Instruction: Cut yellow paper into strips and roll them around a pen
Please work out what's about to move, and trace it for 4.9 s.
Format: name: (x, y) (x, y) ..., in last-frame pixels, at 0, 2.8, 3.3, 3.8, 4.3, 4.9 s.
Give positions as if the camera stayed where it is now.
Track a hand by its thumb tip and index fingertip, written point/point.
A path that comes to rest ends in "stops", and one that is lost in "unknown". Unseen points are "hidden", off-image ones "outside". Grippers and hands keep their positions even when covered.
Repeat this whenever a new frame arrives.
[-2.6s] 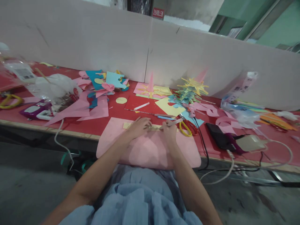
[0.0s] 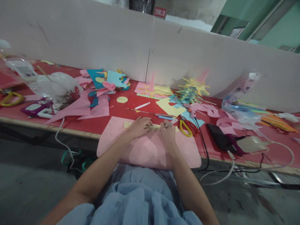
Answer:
yellow paper strip: (153, 128) (151, 125) (146, 123) (143, 124) (142, 124) (140, 124)
pale pink pen: (171, 123) hidden hidden (177, 132) (173, 136) (166, 138)
left hand: (148, 127)/(151, 127) (147, 124)/(151, 123) (153, 134)/(155, 126) (151, 139)/(154, 131) (155, 142)/(157, 133) (154, 141)/(155, 132)

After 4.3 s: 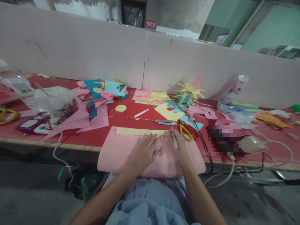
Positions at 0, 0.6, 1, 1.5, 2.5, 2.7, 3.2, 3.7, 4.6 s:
pale pink pen: (175, 142) (168, 145) (174, 143) (166, 127) (167, 129) (167, 129) stops
right hand: (170, 139)/(169, 132) (166, 139)/(160, 134) (166, 136)/(163, 132) (157, 121)/(156, 127) (157, 126)/(161, 131) (158, 127)/(161, 131) (158, 128)/(161, 132) stops

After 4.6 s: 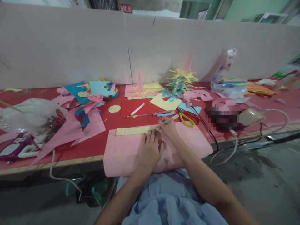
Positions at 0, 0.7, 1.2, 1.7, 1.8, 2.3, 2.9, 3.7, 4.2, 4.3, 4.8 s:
pale pink pen: (170, 120) (173, 120) (172, 121) (172, 121) (172, 121) (173, 121) (173, 120) (181, 122) (175, 122) (175, 122) (170, 122)
right hand: (160, 121)/(164, 124) (160, 120)/(166, 124) (161, 121)/(165, 124) (161, 121)/(166, 124) (162, 121)/(167, 124) (163, 121)/(167, 124) (163, 121)/(167, 124) (169, 114)/(169, 120) (163, 117)/(163, 122) (162, 117)/(163, 123) (156, 121)/(161, 124)

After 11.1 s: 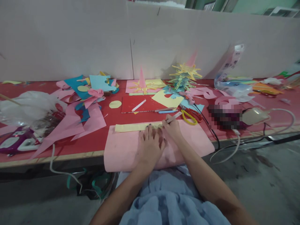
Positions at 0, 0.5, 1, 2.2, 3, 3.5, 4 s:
left hand: (162, 140)/(157, 130) (162, 140)/(159, 129) (163, 140)/(159, 129) (163, 140)/(159, 130) (163, 140)/(160, 131) (158, 134)/(158, 127) (156, 121)/(154, 122)
right hand: (164, 121)/(168, 124) (164, 120)/(169, 123) (163, 119)/(168, 123) (164, 114)/(167, 121) stops

